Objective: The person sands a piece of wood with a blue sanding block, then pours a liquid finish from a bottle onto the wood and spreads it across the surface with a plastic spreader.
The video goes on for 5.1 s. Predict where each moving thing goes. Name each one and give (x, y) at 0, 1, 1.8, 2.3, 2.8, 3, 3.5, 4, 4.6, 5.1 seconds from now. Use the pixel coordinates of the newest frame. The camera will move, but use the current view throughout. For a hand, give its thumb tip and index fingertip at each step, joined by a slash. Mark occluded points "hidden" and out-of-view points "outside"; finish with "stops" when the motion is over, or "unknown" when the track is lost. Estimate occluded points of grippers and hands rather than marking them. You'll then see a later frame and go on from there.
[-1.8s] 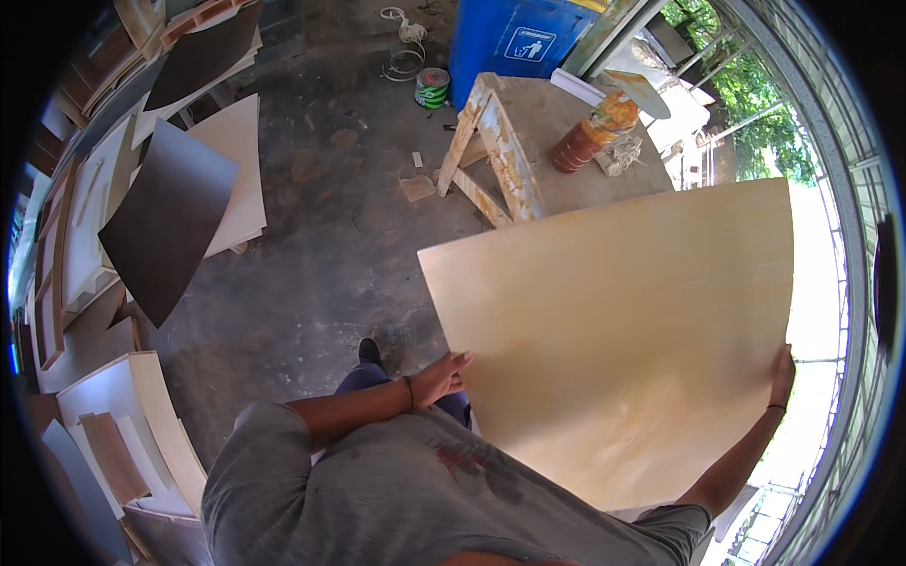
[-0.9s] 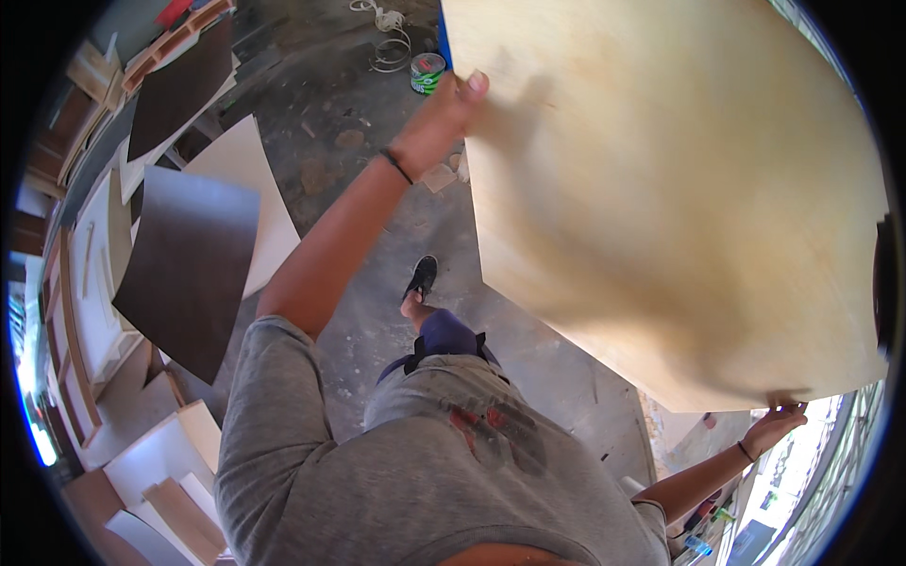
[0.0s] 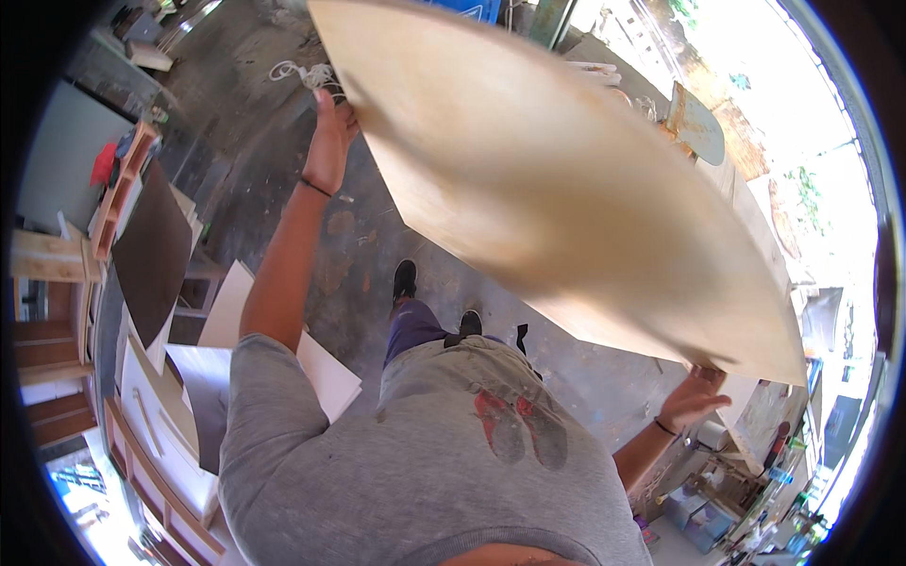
smaller glossy plywood panel: (552, 205) (429, 179) (451, 177) (470, 196) stops
left hand: (315, 95)/(364, 95) (346, 107)/(359, 110) (375, 98)/(384, 104) (362, 91)/(371, 106) (413, 216)/(412, 241) (483, 250)/(481, 263) (603, 399)/(611, 386) (657, 309)/(665, 278) (715, 295)/(719, 280) (708, 295)/(715, 281)
right hand: (729, 404)/(725, 355) (540, 292)/(534, 283) (537, 286)/(531, 281) (536, 308)/(539, 321) (546, 418)/(550, 405) (540, 463)/(551, 456) (528, 520)/(529, 520) (649, 472)/(650, 465) (722, 420)/(722, 414) (750, 394)/(754, 395)

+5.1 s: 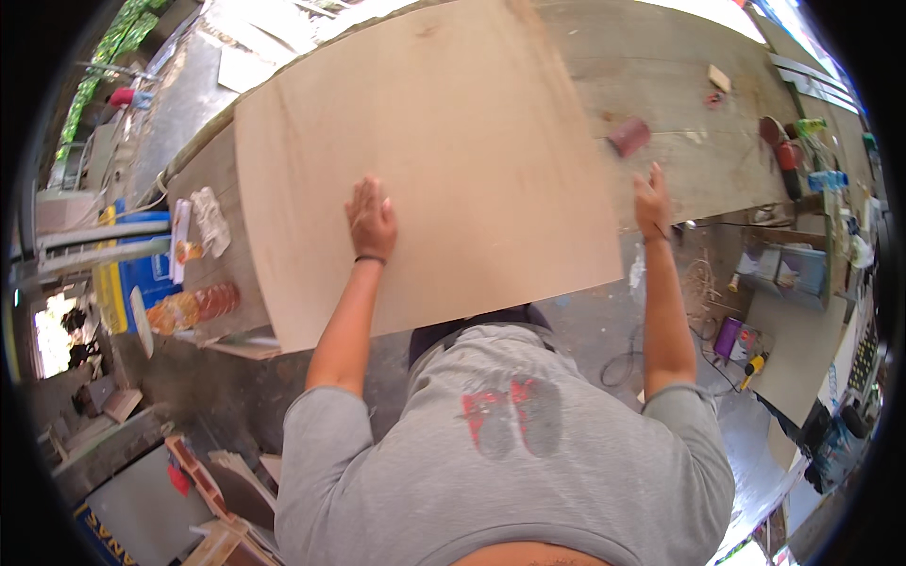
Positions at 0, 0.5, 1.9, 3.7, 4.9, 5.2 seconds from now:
blue-backed sanding block: (628, 137) (630, 138) (404, 205) (394, 176) (399, 191) (400, 191)
left hand: (388, 203)/(378, 182) (404, 291)/(384, 269) (290, 293)/(276, 300) stops
right hand: (636, 175)/(652, 163) (624, 139)/(649, 124) (413, 222)/(408, 201) (408, 193)/(401, 176) (413, 199)/(402, 180) (414, 199)/(403, 180)

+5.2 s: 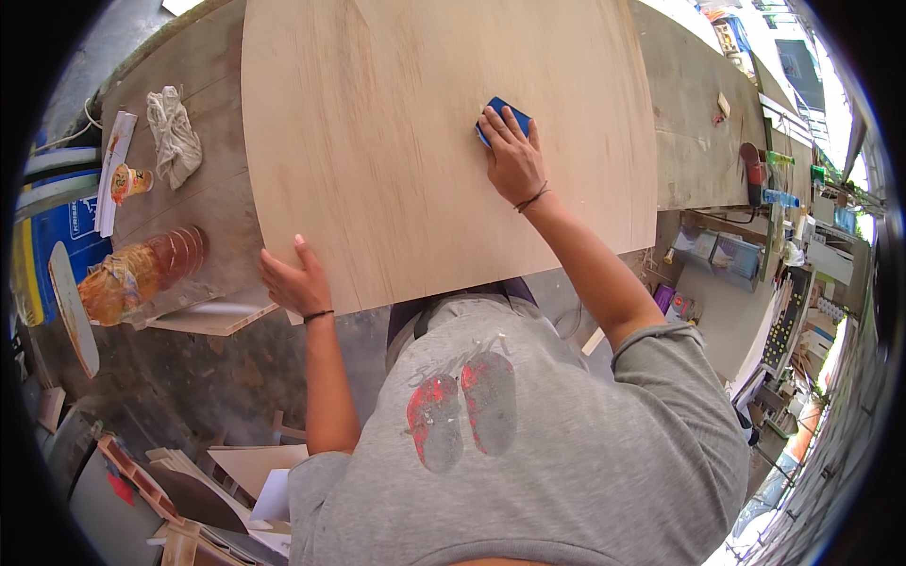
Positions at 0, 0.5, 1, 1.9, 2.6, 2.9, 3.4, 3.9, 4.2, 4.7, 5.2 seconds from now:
blue-backed sanding block: (504, 125) (501, 124) (501, 117) (502, 126) (496, 88) (496, 91) (497, 70) (484, 67) (507, 29) (585, 88) (579, 91)
left hand: (299, 237)/(263, 251) (299, 239)/(264, 251) (299, 240)/(262, 252) (296, 240)/(260, 252) (303, 234)/(265, 226) (300, 235)/(264, 228) (297, 237)/(263, 229) (294, 235)/(261, 232) (317, 222)/(285, 214) (480, 131)/(459, 101) (487, 146)/(475, 112)
right hand: (490, 136)/(481, 112) (489, 141)/(482, 117) (488, 135)/(481, 111) (484, 137)/(480, 114) (484, 121)/(473, 95) (484, 121)/(470, 101) (497, 105)/(477, 90) (490, 97)/(468, 82) (492, 51)/(483, 36) (578, 95)/(573, 80) (574, 100)/(569, 87)

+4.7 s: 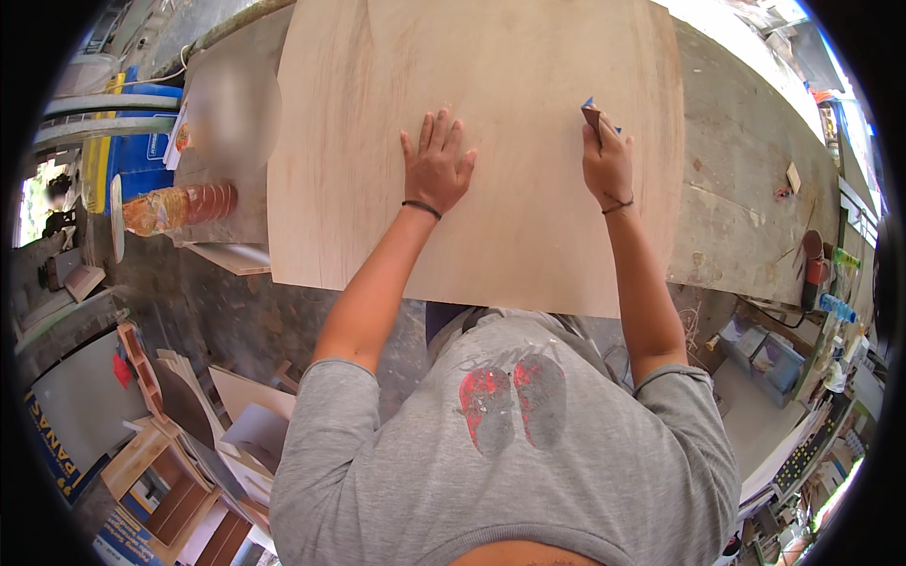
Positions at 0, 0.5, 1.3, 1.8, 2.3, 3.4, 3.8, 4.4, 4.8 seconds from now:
blue-backed sanding block: (597, 122) (586, 124) (473, 107) (451, 149) (672, 215) (677, 36) (631, 3) stops
left hand: (472, 154)/(456, 121) (477, 170)/(470, 134) (377, 233)/(355, 214) (365, 236)/(344, 221) (366, 226)/(343, 210) (366, 243)/(344, 225) unknown
right hand: (586, 129)/(587, 112) (576, 133)/(578, 118) (469, 146)/(453, 130) (464, 161)/(456, 138) (663, 221)/(677, 207) (651, 20)/(667, 14) (616, 6)/outside (636, 13)/(642, 4) (631, 13)/(639, 3)

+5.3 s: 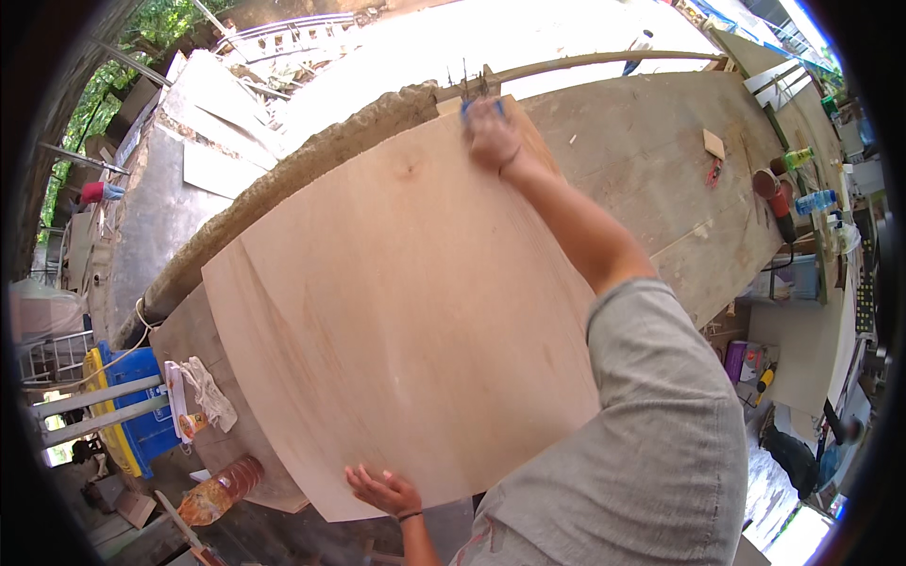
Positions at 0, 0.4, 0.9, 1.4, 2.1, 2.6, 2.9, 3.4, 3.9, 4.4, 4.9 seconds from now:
blue-backed sanding block: (481, 110) (504, 91) (470, 106) (339, 169) (282, 202) (252, 224) (386, 141) (400, 129) (229, 235) (231, 238) (260, 256)
right hand: (475, 129)/(478, 106) (489, 108)/(493, 89) (481, 115)/(480, 99) (355, 172)/(351, 165) (297, 205)/(292, 201) (265, 224)/(255, 218) (367, 153)/(359, 146) (391, 138)/(389, 124) (236, 242)/(229, 234) (242, 246)/(234, 234) (278, 258)/(268, 247)

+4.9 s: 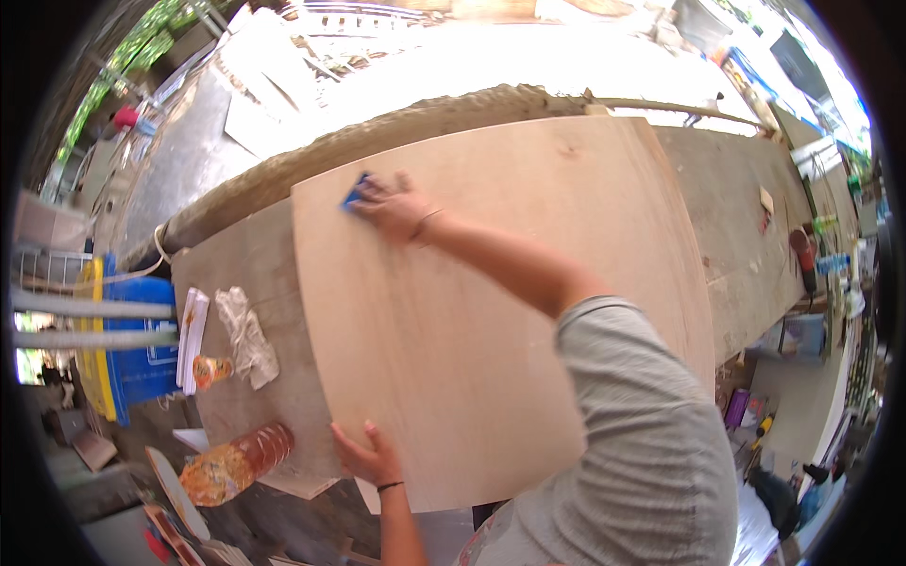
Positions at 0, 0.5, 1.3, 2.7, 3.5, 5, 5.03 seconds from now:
blue-backed sanding block: (362, 195) (625, 126) (561, 177) (656, 306) (706, 348) (521, 313) (527, 310)
left hand: (368, 426)/(332, 427) (352, 430)/(322, 428) (338, 424)/(311, 425) (334, 400)/(302, 401) (462, 473)/(450, 455) (471, 517)/(469, 512) (470, 517)/(469, 512)
right hand: (386, 203)/(373, 189) (573, 131)/(572, 125) (575, 198)/(564, 181) (650, 343)/(650, 320) (689, 361)/(703, 339) (529, 340)/(538, 302) (531, 336)/(540, 298)

